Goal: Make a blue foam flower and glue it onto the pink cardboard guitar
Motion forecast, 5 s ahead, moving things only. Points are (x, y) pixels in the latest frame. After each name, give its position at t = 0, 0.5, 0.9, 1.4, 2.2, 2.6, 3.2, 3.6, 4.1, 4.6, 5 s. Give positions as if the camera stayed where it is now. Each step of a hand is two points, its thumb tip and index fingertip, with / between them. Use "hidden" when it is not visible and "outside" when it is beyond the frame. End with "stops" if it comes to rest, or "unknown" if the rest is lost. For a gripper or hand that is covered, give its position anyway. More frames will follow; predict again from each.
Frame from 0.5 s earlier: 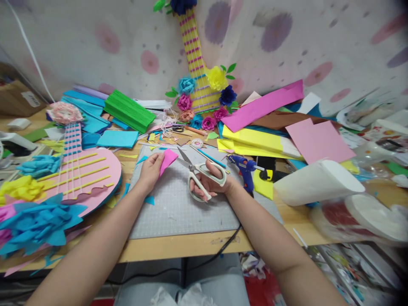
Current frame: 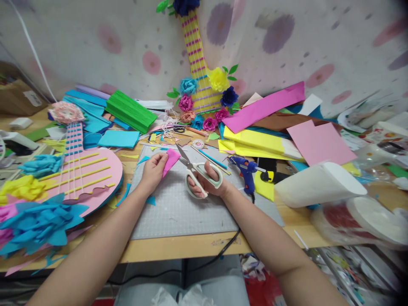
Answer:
white-handled scissors: (197, 171) (197, 172) (197, 172) (203, 156) (199, 165) (197, 166) (206, 177) stops
small folded magenta paper: (170, 160) (170, 160) (174, 163) (179, 164) (187, 179) (181, 171) (165, 168) (164, 171) stops
left hand: (169, 155)/(170, 158) (169, 156)/(170, 159) (174, 158)/(174, 163) (173, 159)/(175, 160) (186, 180)/(194, 170) (183, 174)/(185, 171) (168, 165)/(172, 164) (170, 159)/(172, 164) stops
right hand: (208, 157)/(194, 184) (203, 161)/(198, 184) (204, 160)/(196, 185) (188, 169)/(193, 165) (192, 175)/(193, 174) (190, 175)/(191, 177) (221, 165)/(203, 196) (222, 163)/(204, 194) stops

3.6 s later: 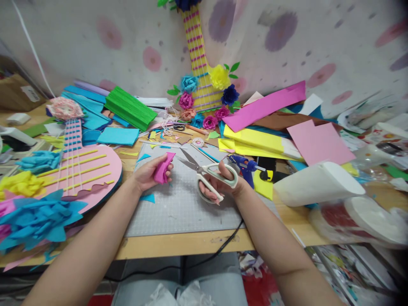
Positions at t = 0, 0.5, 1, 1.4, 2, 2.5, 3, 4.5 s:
white-handled scissors: (207, 173) (207, 174) (206, 174) (207, 174) (207, 175) (207, 175) (207, 175) (196, 174)
small folded magenta paper: (164, 168) (164, 168) (164, 169) (164, 168) (165, 168) (166, 168) (165, 168) (172, 173)
left hand: (169, 157)/(172, 162) (168, 156)/(171, 163) (168, 157)/(171, 163) (168, 157)/(170, 163) (169, 156)/(169, 161) (170, 155)/(169, 161) (170, 155)/(169, 162) (179, 162)/(179, 163)
right hand: (222, 161)/(204, 192) (221, 160)/(205, 193) (221, 160)/(205, 192) (221, 160)/(206, 192) (220, 160)/(205, 192) (220, 160)/(205, 192) (221, 159)/(206, 192) (194, 192)/(199, 180)

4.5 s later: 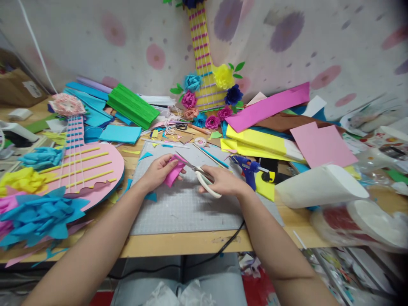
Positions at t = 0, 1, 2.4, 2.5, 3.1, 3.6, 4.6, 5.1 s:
white-handled scissors: (199, 173) (199, 174) (203, 169) (204, 168) (207, 161) (206, 155) stops
small folded magenta paper: (175, 172) (174, 172) (174, 172) (173, 171) (166, 168) (174, 172) (177, 173) (178, 175)
left hand: (182, 161)/(182, 162) (181, 161)/(180, 162) (180, 161)/(180, 163) (179, 160)/(179, 163) (173, 157)/(178, 158) (182, 162)/(184, 168) (186, 163)/(184, 165) (187, 166)/(181, 162)
right hand: (196, 192)/(202, 179) (197, 193)/(203, 180) (200, 180)/(206, 177) (200, 179)/(206, 177) (197, 165)/(203, 171) (186, 167)/(194, 163) stops

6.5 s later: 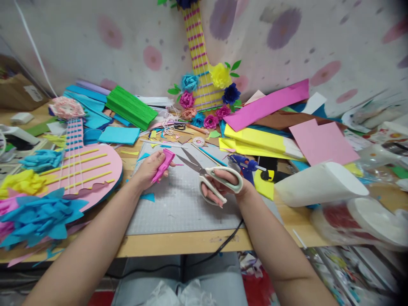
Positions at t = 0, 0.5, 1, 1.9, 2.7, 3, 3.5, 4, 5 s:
white-handled scissors: (208, 176) (206, 177) (204, 176) (199, 175) (201, 166) (201, 162) (184, 156) (185, 154) (198, 154)
small folded magenta paper: (163, 166) (165, 167) (169, 170) (170, 173) (160, 165) (164, 165) (165, 166) (169, 166) (177, 166)
left hand: (169, 153)/(169, 156) (171, 155)/(170, 156) (174, 160)/(172, 159) (177, 163)/(172, 161) (163, 152)/(167, 155) (165, 153)/(171, 152) (166, 153)/(170, 156) (166, 152)/(174, 157) (179, 167)/(180, 157)

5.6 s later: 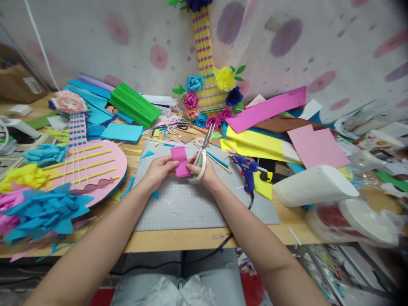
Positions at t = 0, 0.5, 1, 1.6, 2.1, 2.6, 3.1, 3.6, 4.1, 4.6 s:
white-handled scissors: (202, 156) (202, 157) (205, 156) (209, 154) (205, 154) (205, 152) (201, 170) (191, 166) stops
small folded magenta paper: (180, 162) (181, 161) (183, 164) (187, 159) (186, 161) (182, 155) (169, 152) (174, 157) (174, 158) (174, 161)
left hand: (184, 164)/(184, 159) (185, 165)/(183, 158) (187, 168)/(187, 163) (187, 165)/(184, 162) (186, 166)/(180, 163) (183, 159)/(176, 160) (169, 152)/(164, 154) (175, 156)/(170, 159) (175, 159)/(171, 161) (174, 161)/(172, 163)
right hand: (186, 165)/(193, 160) (186, 168)/(193, 162) (188, 166)/(194, 160) (193, 161)/(198, 157) (188, 161)/(196, 158) (188, 155)/(195, 158) (199, 182)/(207, 184) (189, 175)/(198, 178) stops

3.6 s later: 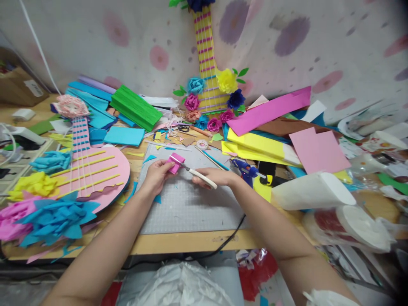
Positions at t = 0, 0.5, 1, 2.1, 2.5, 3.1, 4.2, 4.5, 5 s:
white-handled scissors: (193, 173) (194, 173) (194, 175) (193, 178) (199, 174) (200, 161) (215, 158) (201, 168) (201, 169)
small folded magenta paper: (175, 162) (176, 164) (176, 166) (173, 172) (160, 166) (165, 164) (190, 151) (179, 147) (184, 151)
left hand: (177, 162)/(171, 164) (176, 165)/(173, 166) (176, 166)/(174, 168) (174, 173)/(173, 174) (160, 162)/(158, 163) (169, 161)/(166, 159) (195, 154)/(190, 155) (183, 147)/(180, 147) (189, 151)/(186, 150)
right hand: (190, 183)/(199, 183) (191, 183)/(196, 183) (191, 182)/(199, 184) (191, 186)/(201, 187) (196, 181)/(203, 182) (198, 168)/(204, 167) (202, 160)/(206, 161) (196, 179)/(200, 174) (195, 178)/(198, 178)

